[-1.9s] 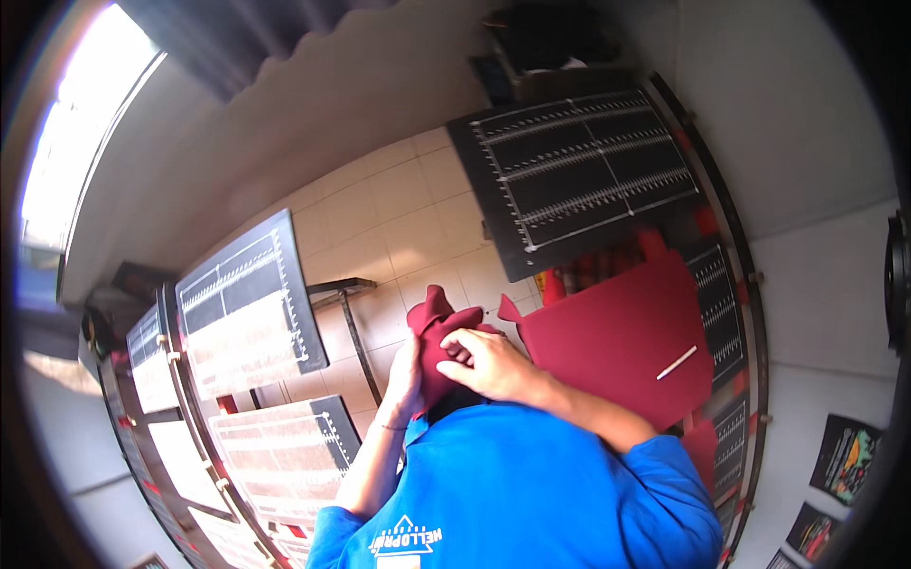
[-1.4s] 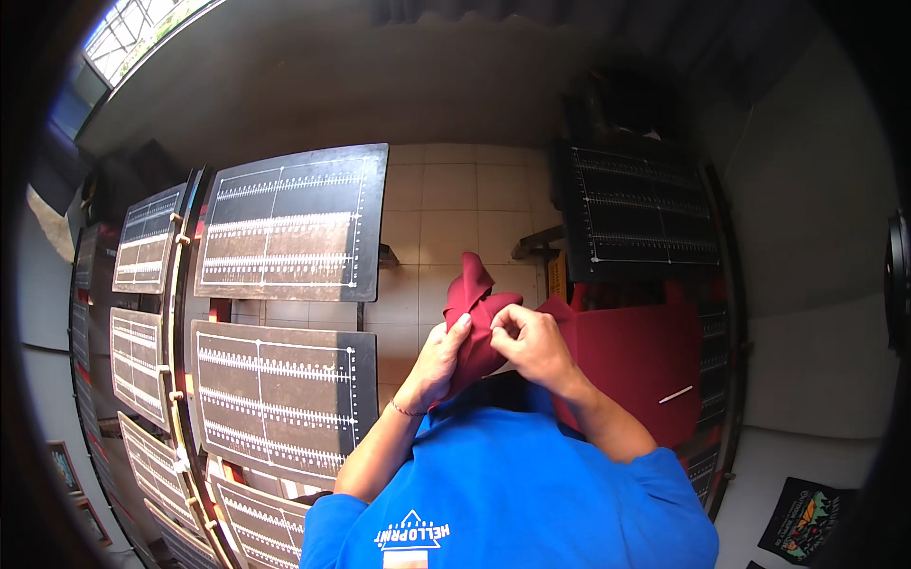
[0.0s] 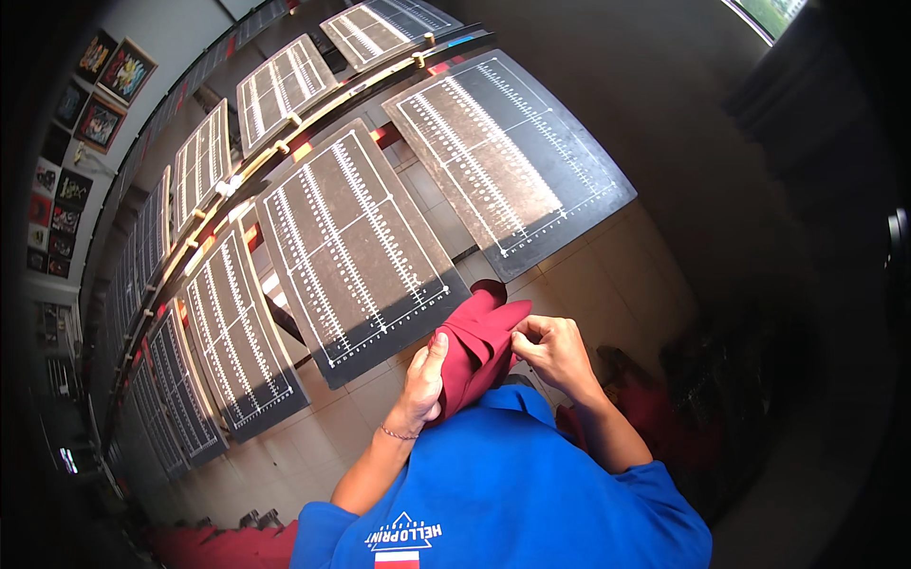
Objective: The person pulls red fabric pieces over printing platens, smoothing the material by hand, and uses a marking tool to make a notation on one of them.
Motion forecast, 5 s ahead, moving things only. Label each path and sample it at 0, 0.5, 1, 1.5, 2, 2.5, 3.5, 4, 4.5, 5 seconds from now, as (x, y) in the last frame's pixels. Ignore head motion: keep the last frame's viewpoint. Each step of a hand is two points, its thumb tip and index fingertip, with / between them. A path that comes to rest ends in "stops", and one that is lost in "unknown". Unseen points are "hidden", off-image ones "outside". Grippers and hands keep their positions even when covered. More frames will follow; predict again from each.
bundle of red fabric pieces: (477, 346) (389, 398) (315, 446) (292, 473) (287, 478) (265, 469) (230, 514) (237, 535) (211, 526) (190, 514)
red fabric piece with tan label: hidden (493, 298) (501, 233) (501, 233) (501, 233) (501, 233) hidden hidden hidden hidden
red fabric piece: hidden hidden hidden (285, 401) (289, 399) (283, 354) (283, 354) (283, 354) hidden hidden
red fabric piece: hidden hidden hidden hidden hidden hidden (272, 340) (191, 491) (191, 491) hidden
left hand: (442, 331)/(473, 329) (364, 412)/(375, 382) (308, 453)/(312, 429) (274, 474)/(281, 452) (272, 488)/(278, 467) (259, 480)/(265, 465) (231, 527)/(229, 506) (231, 529)/(232, 522) (218, 541)/(214, 531) (191, 514)/(190, 506)
right hand: (515, 338)/(515, 343) (542, 211)/(534, 222) (339, 457)/(318, 436) (290, 361)/(272, 334) (294, 357)/(297, 354) (237, 412)/(238, 407) (250, 271)/(259, 263) (223, 522)/(221, 517) (194, 397)/(196, 394) (183, 505)/(182, 504)

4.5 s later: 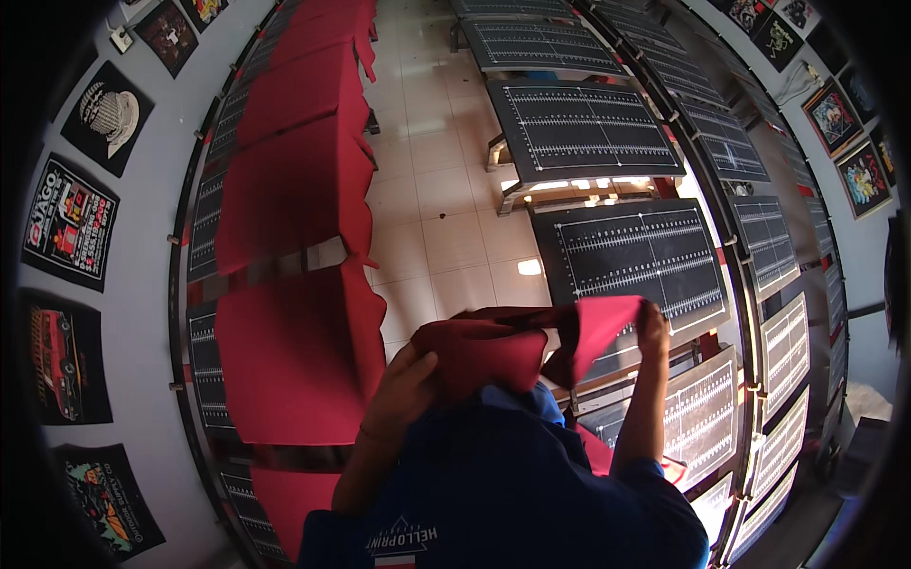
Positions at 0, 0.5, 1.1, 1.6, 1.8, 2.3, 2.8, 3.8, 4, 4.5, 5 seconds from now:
bundle of red fabric pieces: (477, 356) (481, 220) (429, 102) (392, 61) (393, 39) (410, 0) outside outside outside outside outside
red fabric piece: (595, 330) (614, 309) (614, 309) hidden hidden hidden hidden hidden hidden hidden hidden
red fabric piece: hidden hidden (592, 172) (574, 139) (574, 139) hidden hidden hidden hidden hidden hidden
red fabric piece: hidden hidden hidden hidden (458, 60) (516, 29) stops
left hand: (434, 351)/(452, 327) (487, 233)/(498, 224) (397, 102)/(414, 96) (397, 63)/(401, 70) (379, 39)/(386, 38) outside/(415, 2) outside outside outside outside outside
right hand: (641, 308)/(639, 308) (513, 221)/(510, 210) (661, 142)/(658, 144) (409, 53)/(414, 52) (490, 30)/(485, 36) outside outside outside outside outside outside

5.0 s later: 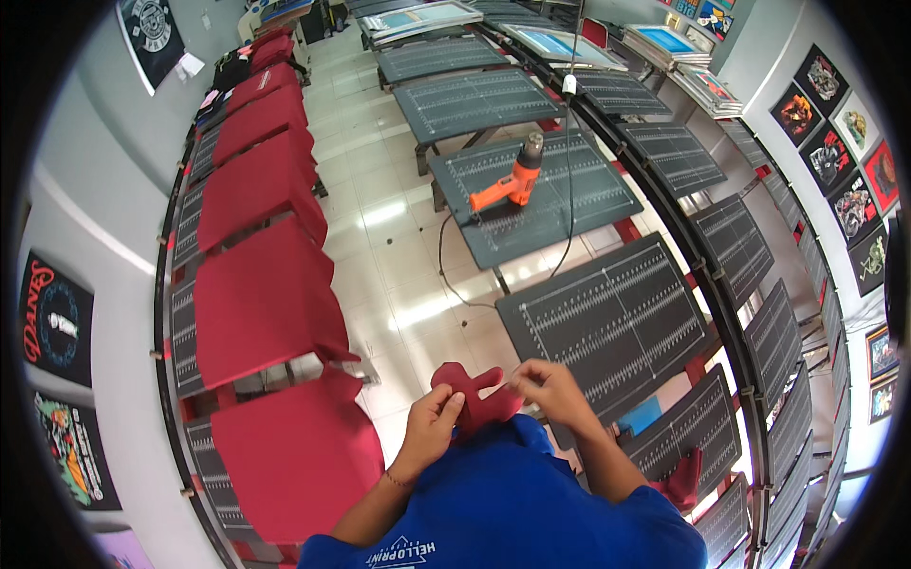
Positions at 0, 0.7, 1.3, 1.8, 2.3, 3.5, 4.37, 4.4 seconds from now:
bundle of red fabric pieces: (474, 395) (398, 229) (343, 182) (315, 160) (375, 98) (413, 27) hidden hidden
red fabric piece: hidden (573, 351) (566, 323) stops
red fabric piece: hidden hidden hidden (489, 139) (516, 122) (495, 128) stops
left hand: (463, 395)/(461, 410) (350, 215)/(357, 215) (342, 180)/(347, 187) (238, 147)/(244, 143) (362, 92)/(365, 94) (420, 13)/(425, 14) (409, 369)/(441, 408) (412, 392)/(444, 435)
right hand: (509, 386)/(507, 387) (658, 364)/(668, 368) (365, 177)/(371, 181) (533, 91)/(529, 85) (506, 79)/(513, 75) (450, 54)/(457, 56) (379, 372)/(392, 376) (378, 389)/(391, 393)

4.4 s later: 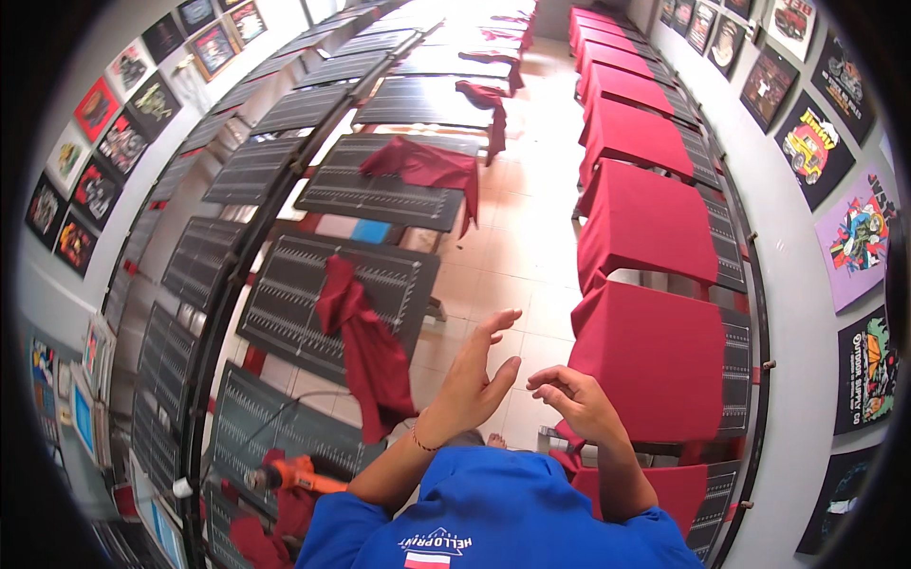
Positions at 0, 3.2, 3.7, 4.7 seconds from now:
red fabric piece: hidden outside (582, 6) outside
left hand: (513, 363)/(511, 309) (555, 13)/(555, 16) (554, 9)/(553, 12) outside
right hand: (541, 388)/(533, 381) (557, 12)/(559, 15) (565, 17)/(564, 20) outside

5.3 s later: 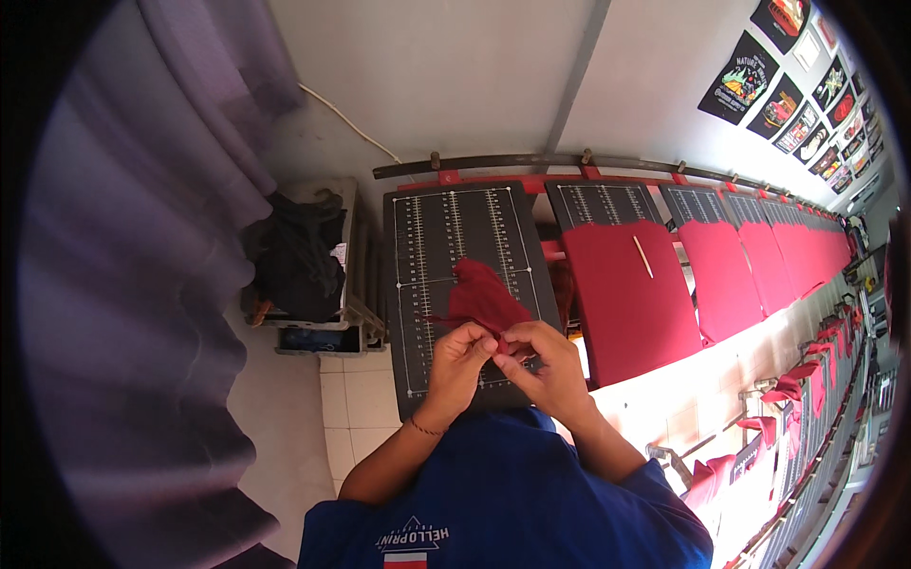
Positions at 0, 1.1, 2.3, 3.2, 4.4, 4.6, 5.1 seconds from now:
red fabric piece: (485, 302) (473, 69) (505, 268) (471, 296) (468, 305) (469, 304) (469, 291)
left hand: (493, 338)/(493, 344) (135, 47)/(136, 54) (78, 425)/(94, 404) (388, 389)/(406, 393) (388, 310)/(382, 296) (384, 284)/(379, 286) (388, 290)/(383, 288)
right hand: (499, 361)/(506, 336) (764, 63)/(753, 58) (847, 255)/(843, 236) (572, 342)/(554, 354) (569, 301)/(559, 307) (554, 264)/(540, 275) (550, 254)/(551, 256)

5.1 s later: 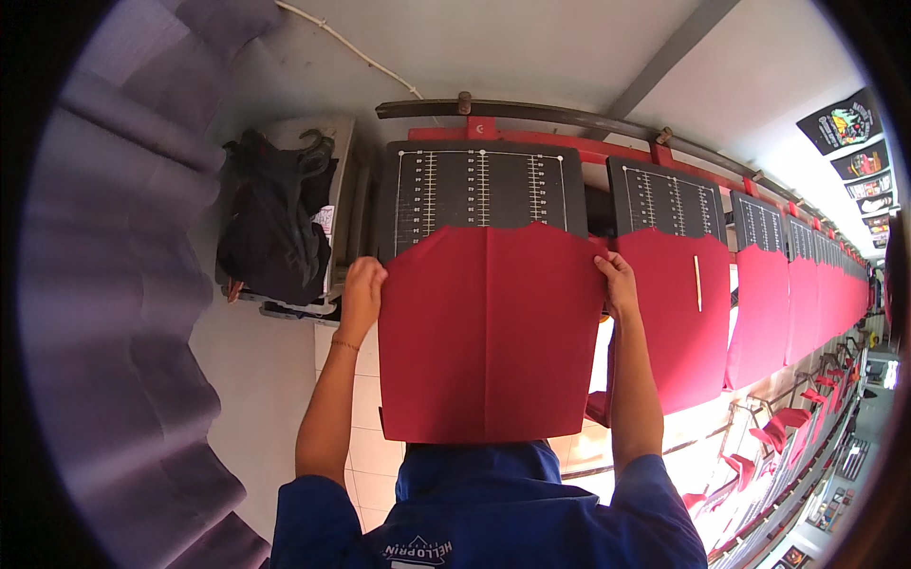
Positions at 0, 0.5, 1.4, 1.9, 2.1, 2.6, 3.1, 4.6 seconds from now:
left hand: (384, 272)/(379, 267) (376, 394)/(400, 394) (358, 328)/(393, 334) (334, 297)/(365, 295) (324, 289)/(359, 281) (308, 294)/(342, 282) (405, 248)/(401, 230) (409, 222)/(392, 206)
right hand: (597, 255)/(598, 257) (593, 385)/(562, 387) (602, 338)/(574, 342) (643, 294)/(614, 288) (648, 289)/(615, 282) (656, 300)/(622, 292) (561, 253)/(567, 231) (526, 219)/(537, 191)

